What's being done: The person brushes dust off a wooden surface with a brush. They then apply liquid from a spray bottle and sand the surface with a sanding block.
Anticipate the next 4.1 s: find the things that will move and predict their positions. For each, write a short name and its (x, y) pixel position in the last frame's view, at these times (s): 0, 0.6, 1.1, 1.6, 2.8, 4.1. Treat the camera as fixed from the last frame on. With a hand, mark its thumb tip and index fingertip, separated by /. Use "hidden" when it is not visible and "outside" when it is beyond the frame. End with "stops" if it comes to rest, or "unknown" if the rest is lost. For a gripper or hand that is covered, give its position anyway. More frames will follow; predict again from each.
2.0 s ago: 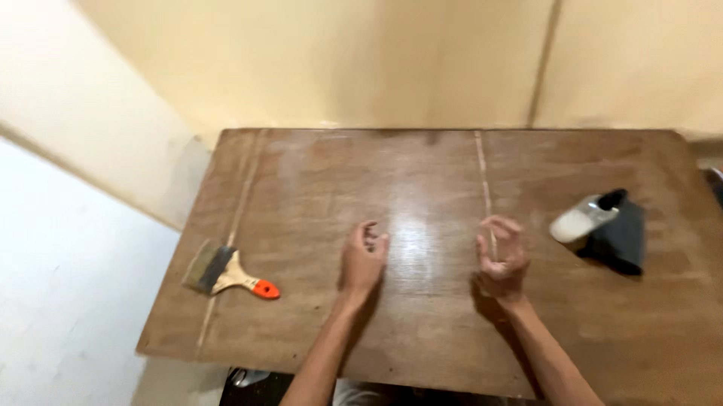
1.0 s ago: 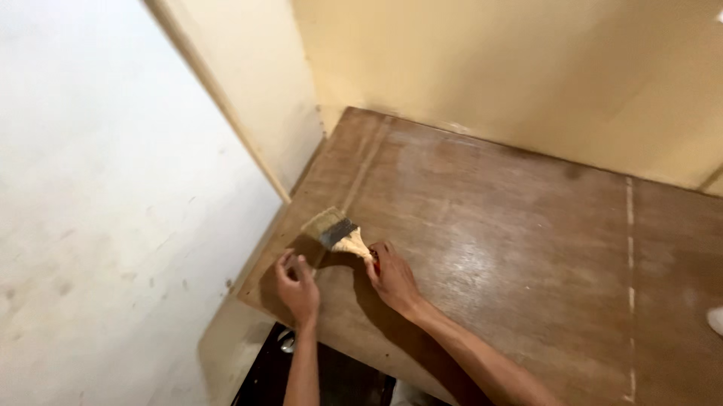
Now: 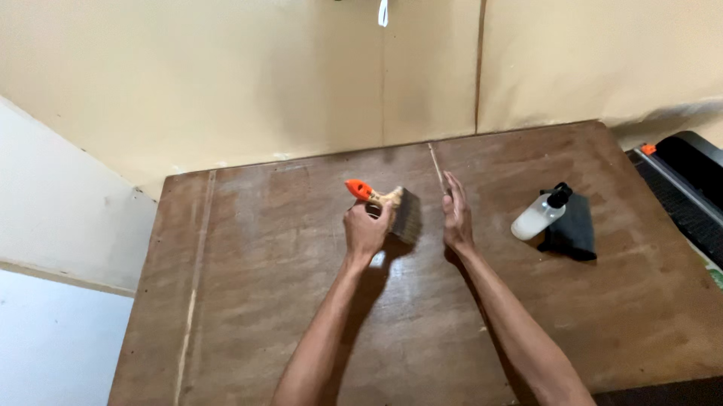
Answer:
paintbrush with orange handle tip: (386, 204) (333, 172) (298, 200) (272, 224) (87, 345) outside
left hand: (389, 202)/(379, 203) (334, 171)/(329, 185) (295, 194)/(290, 202) (280, 216)/(277, 214) (104, 331)/(100, 333) outside
right hand: (448, 196)/(448, 172) (451, 196)/(449, 178) (444, 195)/(442, 180) (443, 192)/(444, 181) (266, 254)/(266, 238) (215, 299)/(215, 280)

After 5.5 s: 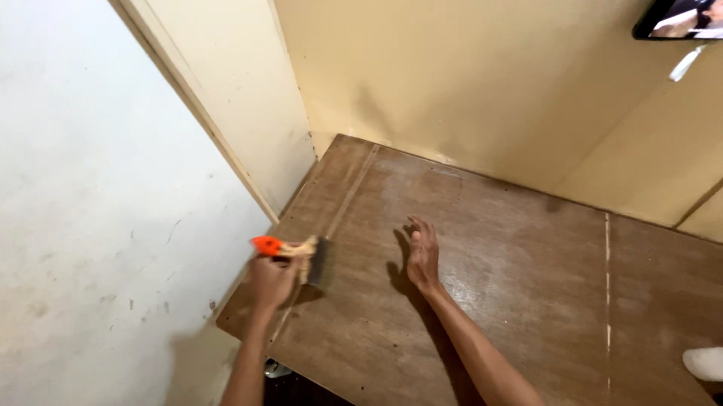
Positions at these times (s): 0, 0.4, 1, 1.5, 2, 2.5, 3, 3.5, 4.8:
paintbrush with orange handle tip: (299, 253) (293, 235) (315, 243) (330, 243) (267, 251) (261, 298) (254, 294) (299, 271) (289, 219)
left hand: (301, 254)/(298, 249) (294, 230)/(290, 227) (314, 237)/(310, 236) (329, 240)/(329, 235) (268, 252)/(264, 248) (260, 300)/(257, 294) (254, 296)/(253, 288) (304, 271)/(300, 281) (288, 209)/(285, 216)
right hand: (416, 233)/(409, 218) (424, 231)/(417, 219) (427, 229)/(420, 219) (427, 229)/(419, 218) (428, 228)/(422, 218) (419, 225)/(415, 216) (427, 228)/(422, 219) (428, 231)/(422, 222) (433, 228)/(426, 219)

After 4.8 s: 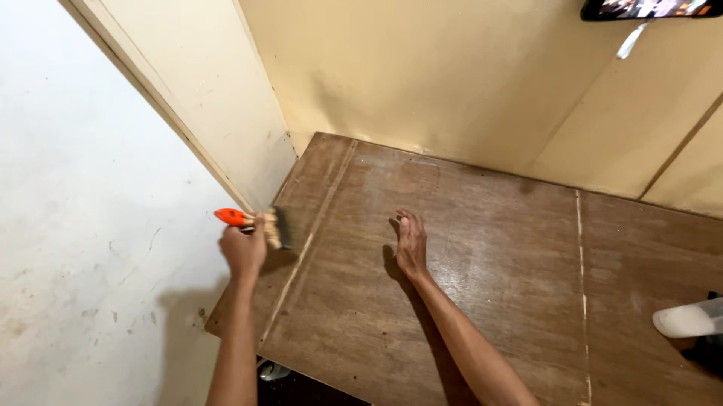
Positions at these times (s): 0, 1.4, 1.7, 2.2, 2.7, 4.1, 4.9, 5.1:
paintbrush with orange handle tip: (262, 224) (368, 205) (388, 200) (268, 191) (365, 167) (335, 156) (555, 238) (591, 229)
left hand: (260, 214)/(258, 222) (357, 189)/(353, 192) (381, 186)/(376, 190) (265, 183)/(261, 191) (359, 157)/(351, 165) (337, 148)/(329, 156) (521, 253)/(509, 238) (469, 256)/(460, 246)
right hand: (404, 218)/(398, 211) (467, 213)/(460, 204) (475, 212)/(466, 203) (464, 212)/(461, 205) (425, 198)/(425, 189) (406, 209)/(415, 194) (570, 221)/(561, 240) (602, 212)/(607, 232)

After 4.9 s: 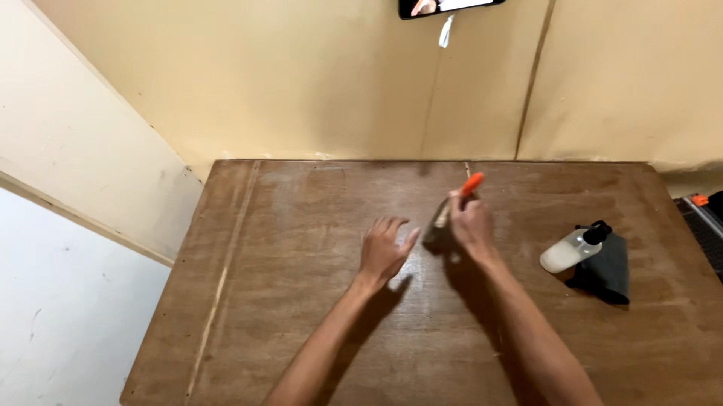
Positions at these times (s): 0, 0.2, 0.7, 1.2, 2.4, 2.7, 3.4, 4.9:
paintbrush with orange handle tip: (448, 210) (477, 194) (416, 172) (430, 155) (325, 182) (439, 159) (350, 186) (380, 215)
left hand: (417, 231)/(406, 220) (380, 246)/(372, 239) (353, 249)/(347, 245) (348, 245)/(345, 242) (343, 244)/(338, 242) (340, 248)/(337, 246) (342, 247)/(337, 242) (363, 201)/(365, 211)
right hand: (454, 192)/(454, 210) (480, 178)/(490, 193) (414, 165)/(419, 172) (431, 157)/(436, 152) (328, 175)/(330, 176) (437, 164)/(443, 156) (352, 185)/(356, 179) (453, 214)/(448, 206)

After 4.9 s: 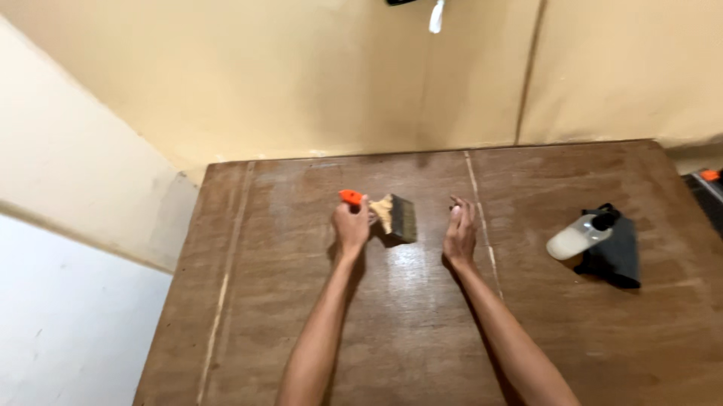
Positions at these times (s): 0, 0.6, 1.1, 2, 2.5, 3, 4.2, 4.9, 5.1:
paintbrush with orange handle tip: (382, 211) (241, 227) (128, 273) (187, 228) (301, 223) (154, 243) (495, 273) (319, 250) (417, 279)
clear spray bottle with black nozzle: (580, 236) (580, 236) (580, 236) (580, 236) (580, 236) (580, 236) (579, 236) (565, 222) (558, 215)
dark grey folded cloth: (613, 256) (613, 256) (613, 256) (613, 256) (613, 256) (613, 256) (613, 256) (588, 238) (573, 231)
left hand: (364, 197)/(367, 207) (219, 219)/(227, 228) (124, 267)/(128, 278) (175, 217)/(176, 225) (275, 207)/(279, 213) (158, 234)/(155, 247) (482, 251)/(482, 259) (306, 248)/(309, 270) (397, 265)/(398, 283)
right hand: (457, 207)/(452, 199) (393, 219)/(390, 205) (341, 233)/(340, 219) (343, 231)/(342, 218) (345, 227)/(343, 215) (344, 232)/(345, 218) (553, 249)/(590, 232) (543, 230)/(573, 222) (536, 226)/(569, 214)

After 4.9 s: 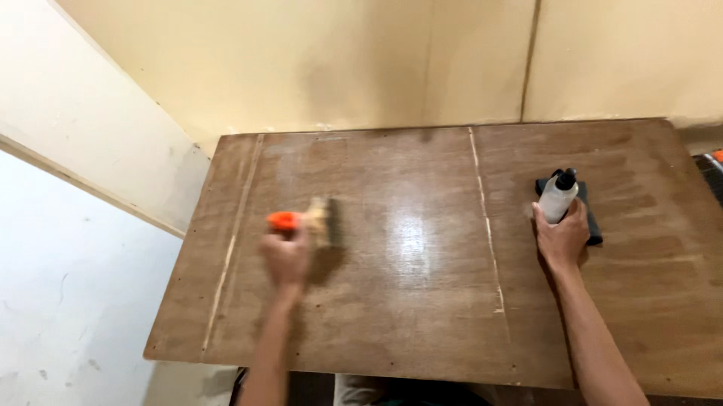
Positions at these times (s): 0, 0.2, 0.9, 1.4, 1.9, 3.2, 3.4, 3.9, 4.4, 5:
paintbrush with orange handle tip: (312, 221) (405, 248) (276, 258) (176, 321) (244, 233) (106, 297) (190, 294) (81, 381) (89, 372) (155, 360)
clear spray bottle with black nozzle: (557, 197) (550, 191) (531, 168) (380, 186) (353, 189) (353, 193) (352, 191) (350, 185) (351, 183) (350, 189)
dark grey folded cloth: (582, 214) (568, 208) (515, 165) (382, 183) (378, 186) (378, 188) (378, 186) (378, 179) (379, 177) (377, 183)
left hand: (299, 218)/(302, 240) (386, 235)/(387, 252) (260, 256)/(269, 264) (163, 314)/(163, 328) (221, 228)/(230, 236) (97, 295)/(104, 301) (164, 301)/(169, 309) (71, 383)/(83, 386) (94, 374)/(93, 377) (144, 357)/(150, 362)
right hand: (534, 205)/(564, 196) (528, 201)/(561, 189) (500, 180)/(534, 165) (357, 198)/(376, 183) (337, 204)/(353, 185) (338, 207)/(356, 190) (338, 206)/(355, 190) (338, 205)/(355, 185) (337, 203)/(356, 185) (335, 204)/(350, 185)

